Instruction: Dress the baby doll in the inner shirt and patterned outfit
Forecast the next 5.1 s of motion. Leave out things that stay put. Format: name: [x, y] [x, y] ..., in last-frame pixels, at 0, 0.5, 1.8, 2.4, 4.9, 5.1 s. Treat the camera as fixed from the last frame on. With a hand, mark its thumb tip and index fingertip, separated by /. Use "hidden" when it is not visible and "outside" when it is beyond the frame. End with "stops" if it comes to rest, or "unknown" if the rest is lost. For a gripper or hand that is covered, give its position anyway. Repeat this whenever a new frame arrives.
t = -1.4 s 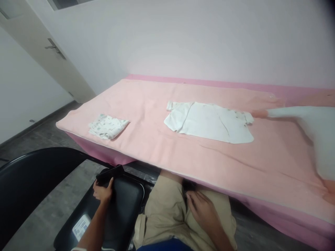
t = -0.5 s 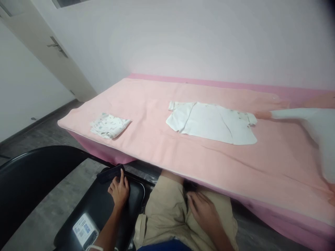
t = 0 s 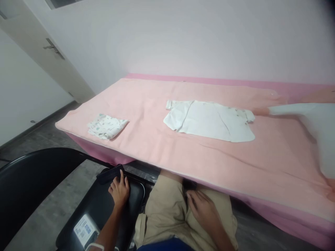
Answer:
baby doll with white cloth body: [323, 125] [323, 125] [323, 125] [323, 125] [289, 96] [248, 103]
left hand: [127, 179]/[122, 171] [116, 182]/[102, 181] [117, 186]/[108, 182] [128, 185]/[126, 181] [245, 93]/[232, 90] [218, 97]/[208, 94]

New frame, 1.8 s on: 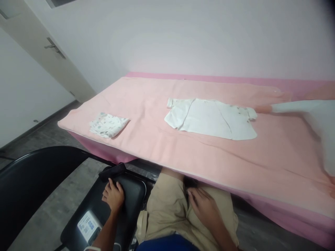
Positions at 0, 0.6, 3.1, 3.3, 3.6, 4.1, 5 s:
baby doll with white cloth body: [326, 123] [326, 123] [292, 92] [250, 100] [216, 105] [220, 103] [222, 101]
white baby inner shirt: [211, 119] [211, 119] [211, 119] [211, 119] [211, 119] [211, 119] [195, 118]
left hand: [119, 183]/[110, 179] [129, 183]/[128, 179] [247, 90]/[233, 87] [219, 94]/[209, 92] [192, 101]/[186, 100] [186, 90]/[183, 99] [188, 106]/[183, 105]

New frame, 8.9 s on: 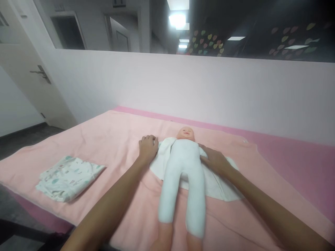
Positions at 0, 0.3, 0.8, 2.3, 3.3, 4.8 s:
white baby inner shirt: [187, 175] [187, 175] [187, 175] [188, 172] [193, 170] [200, 166]
left hand: [158, 139]/[157, 142] [156, 138]/[153, 145] [157, 138]/[158, 137] [169, 144]/[172, 139] [204, 157]/[207, 151] [211, 149]/[209, 147]
right hand: [199, 155]/[197, 145] [198, 155]/[196, 145] [210, 163]/[209, 154] [204, 157]/[201, 155] [208, 157]/[205, 153] [223, 153]/[223, 153]

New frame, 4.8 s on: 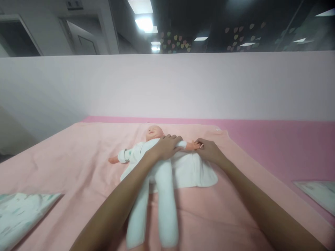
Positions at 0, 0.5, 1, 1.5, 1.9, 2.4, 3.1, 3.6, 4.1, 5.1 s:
baby doll with white cloth body: [154, 163] [154, 164] [154, 163] [157, 164] [157, 165] [157, 163] [164, 157] stops
white baby inner shirt: [175, 167] [176, 168] [177, 166] [177, 168] [168, 166] [161, 167] [165, 163] stops
left hand: [182, 147]/[181, 145] [181, 150]/[179, 148] [183, 154]/[179, 152] [178, 151]/[176, 143] [165, 147]/[174, 141] [140, 147]/[143, 144] [139, 150]/[134, 150] [149, 139]/[149, 143] [152, 137]/[152, 140] [132, 164]/[130, 170]
right hand: [196, 148]/[196, 148] [195, 149]/[198, 150] [196, 148]/[198, 149] [188, 152]/[189, 149] [178, 152]/[180, 148] [180, 147]/[179, 147] [183, 152]/[182, 148] [175, 137]/[174, 143] [175, 137]/[173, 138] [195, 167]/[200, 172]

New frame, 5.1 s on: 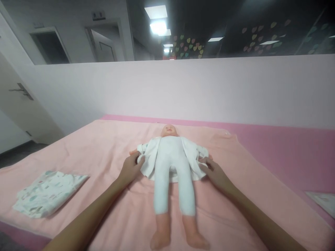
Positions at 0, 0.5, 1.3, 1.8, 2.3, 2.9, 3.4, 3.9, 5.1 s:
left hand: [144, 157]/[142, 162] [136, 161]/[132, 162] [137, 160]/[134, 162] [137, 159]/[133, 159] [136, 154]/[135, 157] [145, 138]/[145, 141] [158, 135]/[152, 139] [153, 132]/[152, 139] [140, 152]/[142, 146]
right hand: [200, 165]/[204, 170] [209, 172]/[208, 165] [211, 167]/[209, 161] [208, 167]/[207, 160] [205, 163]/[207, 159] [204, 151]/[199, 158] [188, 141]/[195, 145] [194, 138]/[195, 142] [203, 155]/[202, 150]

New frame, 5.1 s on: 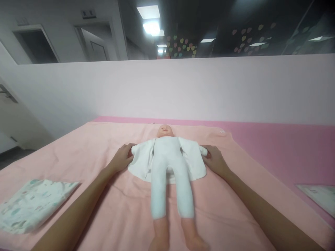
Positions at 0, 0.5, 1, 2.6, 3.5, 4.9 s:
left hand: [136, 155]/[138, 148] [134, 158]/[135, 148] [139, 157]/[142, 149] [149, 152]/[155, 147] [142, 146]/[145, 147] [132, 164]/[125, 164]

